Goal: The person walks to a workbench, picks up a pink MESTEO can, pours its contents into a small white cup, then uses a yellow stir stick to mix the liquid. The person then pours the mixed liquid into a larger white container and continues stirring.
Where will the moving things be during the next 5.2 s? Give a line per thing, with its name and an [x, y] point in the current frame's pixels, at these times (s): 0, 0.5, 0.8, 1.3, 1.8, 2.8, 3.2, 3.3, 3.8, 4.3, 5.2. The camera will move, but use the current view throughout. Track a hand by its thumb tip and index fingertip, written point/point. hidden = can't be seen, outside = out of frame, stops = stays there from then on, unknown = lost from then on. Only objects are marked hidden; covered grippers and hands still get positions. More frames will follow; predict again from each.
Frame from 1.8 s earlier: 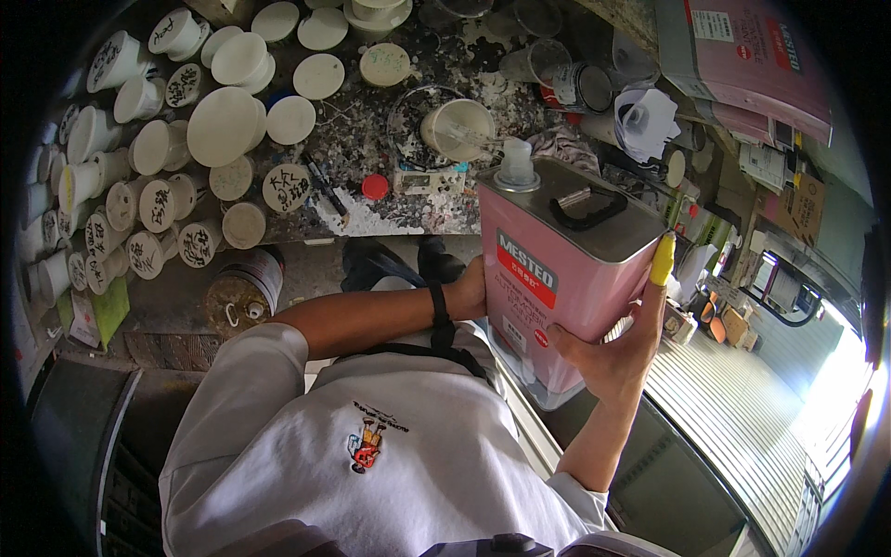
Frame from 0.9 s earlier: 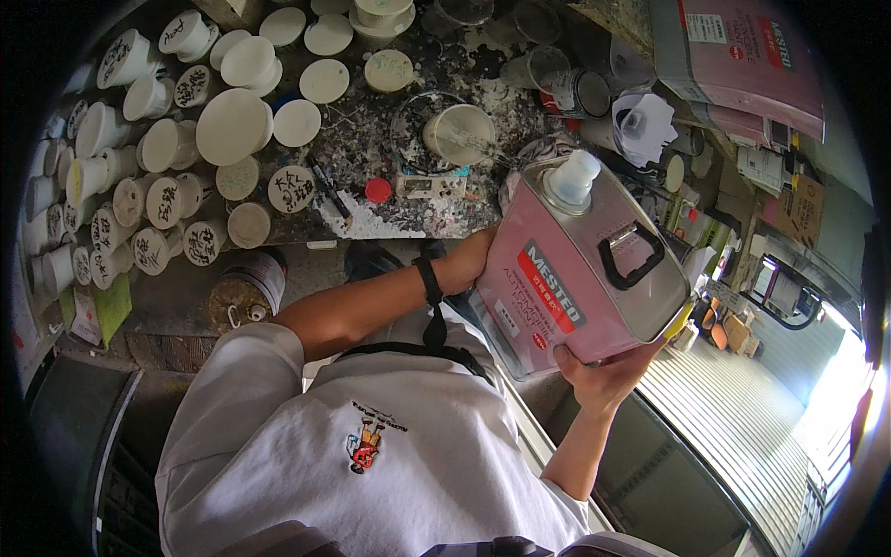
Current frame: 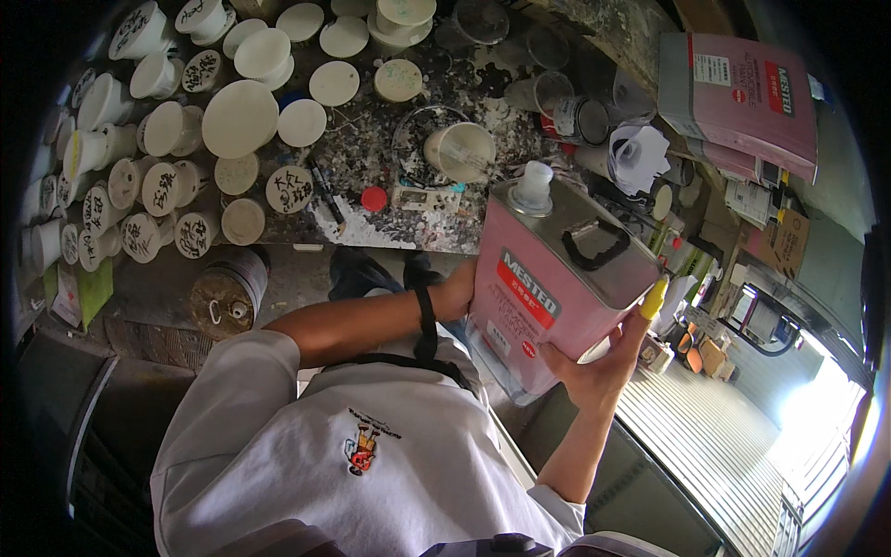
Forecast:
right hand: [548, 343]/[630, 287] [550, 347]/[641, 292] [548, 349]/[639, 292] [549, 356]/[646, 303] [549, 348]/[637, 291] [553, 329]/[637, 264] [555, 332]/[635, 271] [553, 332]/[635, 271] [560, 337]/[644, 278] [547, 331]/[620, 265] [552, 330]/[629, 262]

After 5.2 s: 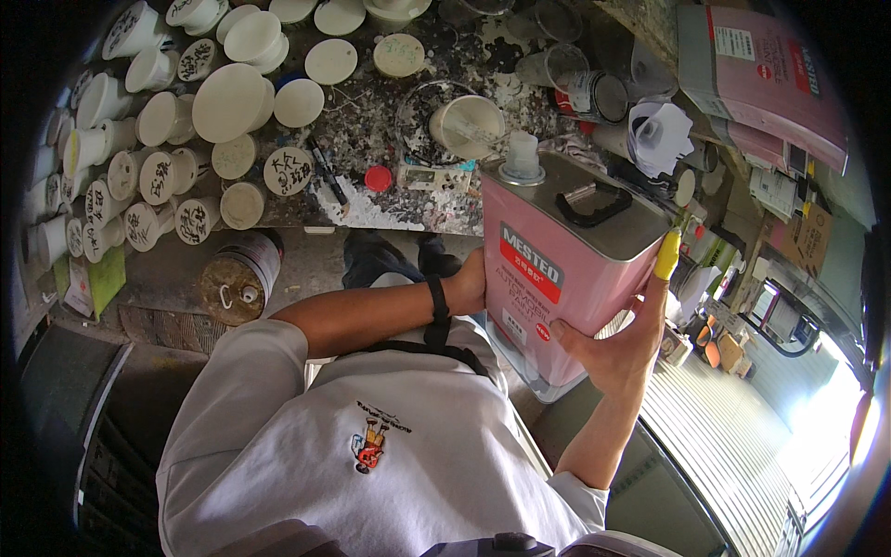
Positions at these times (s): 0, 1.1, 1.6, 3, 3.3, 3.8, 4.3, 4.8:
large pink MESTEO can with black handle: [564, 265] [584, 282] [594, 284] [585, 254] [579, 251] [580, 246] stops
left hand: [504, 237]/[532, 251] [506, 233]/[519, 236] [519, 250]/[530, 249] [517, 231]/[544, 234] [518, 233]/[546, 236] [515, 227]/[541, 232] [513, 224]/[539, 229] [506, 219]/[525, 221]
right hand: [564, 320]/[649, 248] [551, 359]/[630, 318] [575, 352]/[639, 312] [593, 311]/[670, 236] [586, 305]/[666, 227] [585, 301]/[660, 225] [587, 301]/[664, 229] [581, 320]/[675, 256]

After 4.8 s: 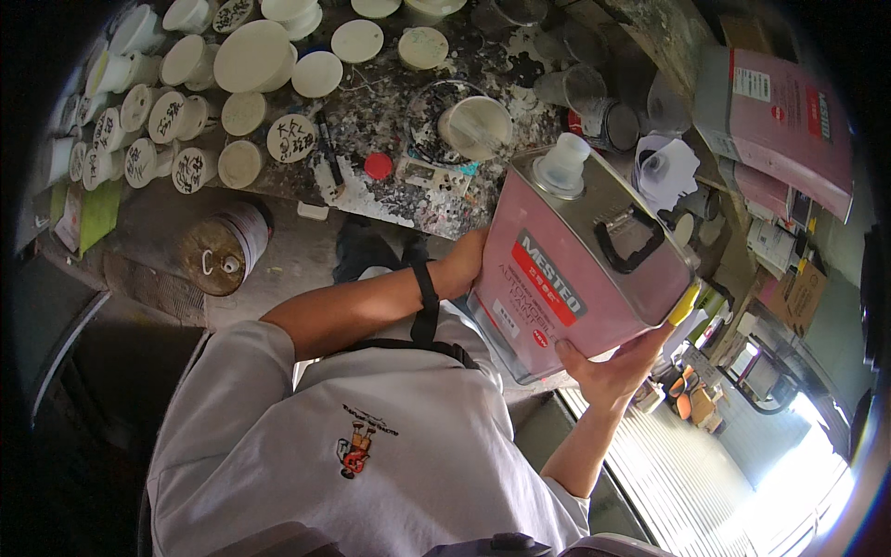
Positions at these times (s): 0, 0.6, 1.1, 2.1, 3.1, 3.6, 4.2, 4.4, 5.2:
large pink MESTEO can with black handle: [575, 265] [660, 310] [823, 200] hidden [756, 38] stops
small pink can with red handle: [766, 195] [766, 195] [765, 179] [762, 153] [695, 294] [662, 219] [629, 161] [627, 161] [615, 162]
blue cap of small can: hidden hidden hidden [798, 127] [746, 282] [560, 63] [331, 299] [345, 324] hidden
left hand: [498, 229]/[517, 235] [565, 264]/[563, 221] [685, 291]/[735, 165] [658, 53]/outside [753, 301]/[745, 255] [574, 107]/[582, 62] [339, 295]/[331, 289] [358, 319]/[349, 318] [356, 302]/[347, 298]
right hand: [559, 338]/[665, 287] [612, 390]/[709, 377] [788, 254]/[836, 312] [728, 142]/[758, 187] [658, 349]/[741, 341] [640, 283]/[729, 261] [638, 210]/[699, 171] [636, 196]/[701, 163] [634, 196]/[662, 161]

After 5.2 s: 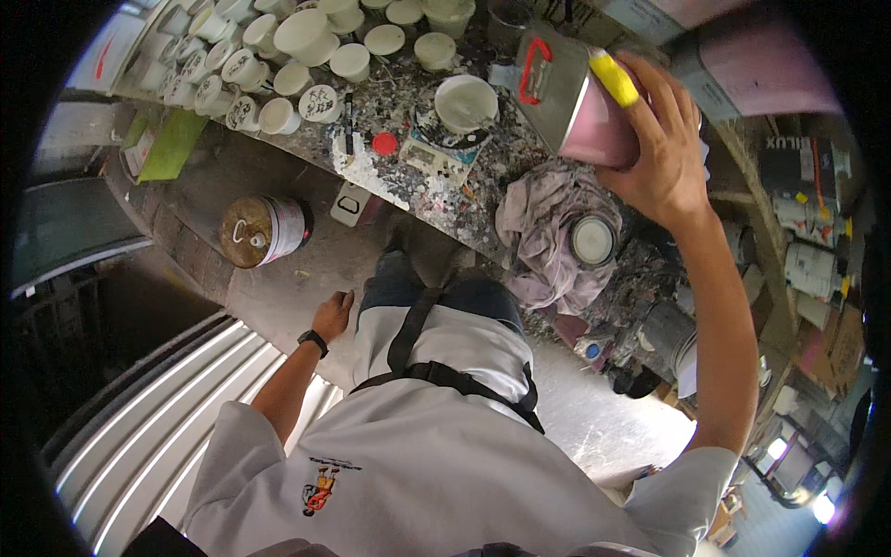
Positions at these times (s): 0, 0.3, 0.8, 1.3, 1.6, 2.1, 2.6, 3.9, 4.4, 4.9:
small pink can with red handle: [578, 100] [568, 99] [559, 95] [562, 94] [568, 94] [570, 95] [567, 93] [578, 89] [561, 98] [563, 96]
left hand: [353, 300]/[348, 297] [343, 298]/[338, 302] [336, 295]/[333, 304] [335, 289]/[332, 299] [337, 291]/[334, 301] [338, 289]/[335, 300] [338, 286]/[335, 297] [344, 289]/[340, 300] [345, 288]/[341, 298] [342, 300]/[343, 288]
right hand: [616, 150]/[604, 63] [614, 164]/[588, 75] [606, 171]/[565, 76] [609, 167]/[566, 77] [615, 169]/[574, 76] [618, 166]/[580, 76] [615, 165]/[583, 69] [616, 155]/[619, 51] [611, 166]/[574, 72] [614, 167]/[570, 71]

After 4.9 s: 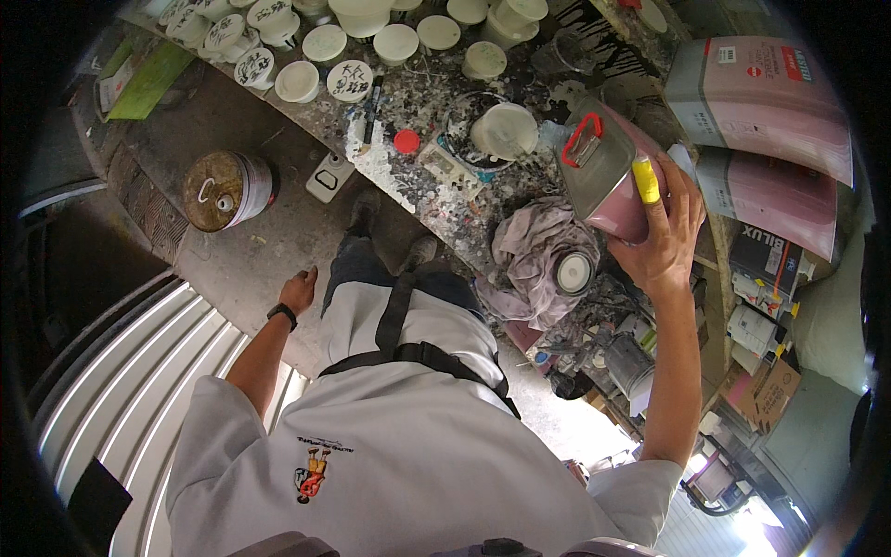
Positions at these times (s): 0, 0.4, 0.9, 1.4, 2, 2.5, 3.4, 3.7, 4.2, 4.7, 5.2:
small pink can with red handle: [613, 170] [614, 169] [614, 167] [609, 169] [627, 169] [589, 233] [712, 333] [747, 245] [748, 235] stops
large pink MESTEO can with white handle: [767, 198] [767, 198] [767, 198] [767, 198] [767, 198] [767, 198] [767, 198] [767, 198] [785, 188] [748, 273] [623, 380]
blue cap of small can: hidden hidden hidden hidden hidden hidden [784, 304] [797, 226] [799, 223] [801, 219] [804, 216]
blue cap of large can: hidden hidden hidden hidden hidden [849, 174] [849, 174] [849, 174] [849, 174] [843, 229] [842, 293]
left hand: [310, 281]/[312, 267] [315, 268]/[312, 266] [312, 262]/[309, 267] [315, 268]/[315, 258] [312, 251]/[315, 250] [496, 107]/[514, 94] [564, 271]/[625, 214] [479, 278]/[527, 236] [410, 242]/[429, 198] [478, 95]/[543, 54] [682, 289]/[729, 268]
right hand: [627, 235]/[635, 162] [629, 234]/[637, 160] [626, 228]/[655, 157] [622, 231]/[637, 162] [625, 232]/[687, 167] [582, 328]/[692, 260] [691, 365]/[722, 411] [735, 236]/[754, 300] [753, 149]/[800, 243] [728, 315]/[786, 370] [561, 442]/[665, 422]

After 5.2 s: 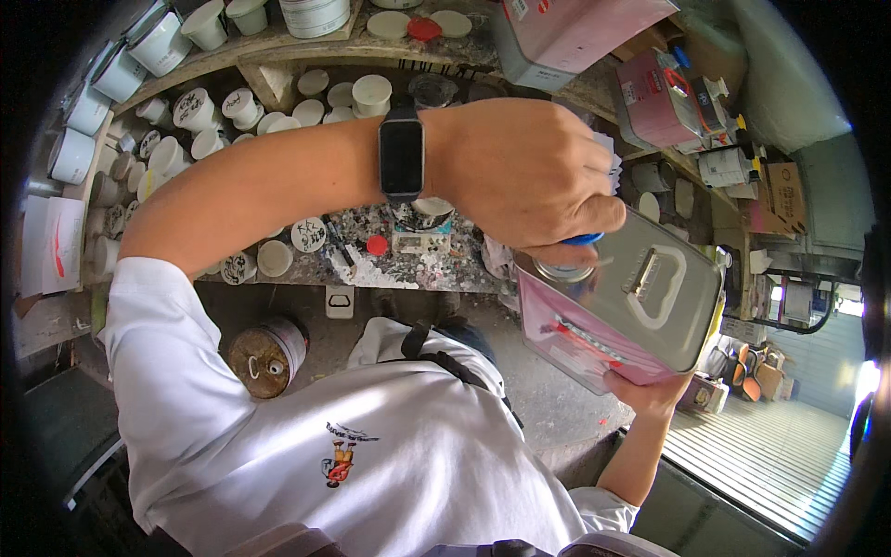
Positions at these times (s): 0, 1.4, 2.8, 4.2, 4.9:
large pink MESTEO can with white handle: [620, 304] [545, 195] [540, 188] stops
left hand: [575, 245]/[593, 210] [343, 356]/[339, 359] [345, 365]/[343, 374] stops
right hand: [607, 373]/[674, 308] [581, 237]/[571, 170] [577, 236]/[567, 164] [575, 228]/[563, 157] [575, 225]/[561, 152]

